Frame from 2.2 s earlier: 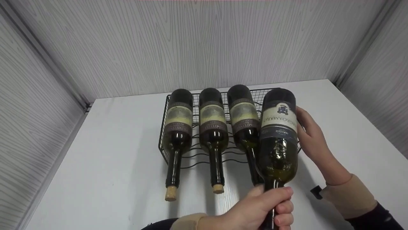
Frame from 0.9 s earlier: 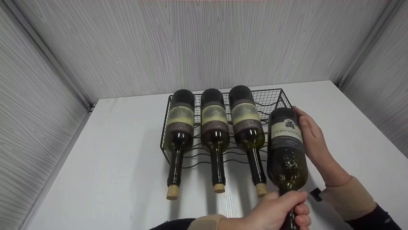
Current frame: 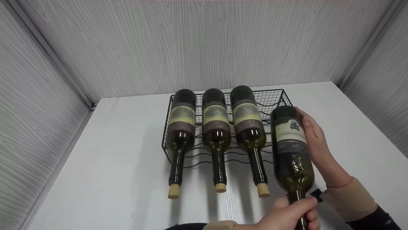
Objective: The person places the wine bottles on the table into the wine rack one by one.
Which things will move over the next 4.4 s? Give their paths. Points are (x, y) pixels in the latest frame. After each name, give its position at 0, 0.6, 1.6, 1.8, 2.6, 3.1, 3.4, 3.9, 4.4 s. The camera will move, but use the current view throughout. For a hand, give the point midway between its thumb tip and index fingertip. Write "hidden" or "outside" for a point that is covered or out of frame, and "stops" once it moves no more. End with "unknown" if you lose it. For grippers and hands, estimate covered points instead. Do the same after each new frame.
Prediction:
dark wine bottle with white and navy label: (292, 153) (292, 148) (292, 141) (292, 141) (292, 141) (289, 132) (287, 127) stops
left hand: (312, 196) (313, 193) (315, 175) (319, 179) (326, 204) (318, 187) (314, 176) (313, 174) (313, 172)

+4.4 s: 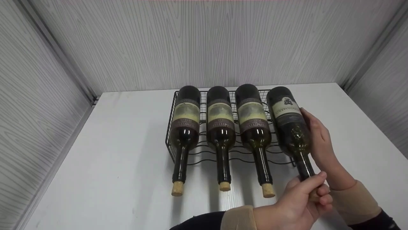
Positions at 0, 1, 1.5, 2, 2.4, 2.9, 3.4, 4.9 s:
left hand: (320, 173) (316, 167) (319, 168) (323, 182) (324, 194) (324, 188) (321, 185) (306, 217)

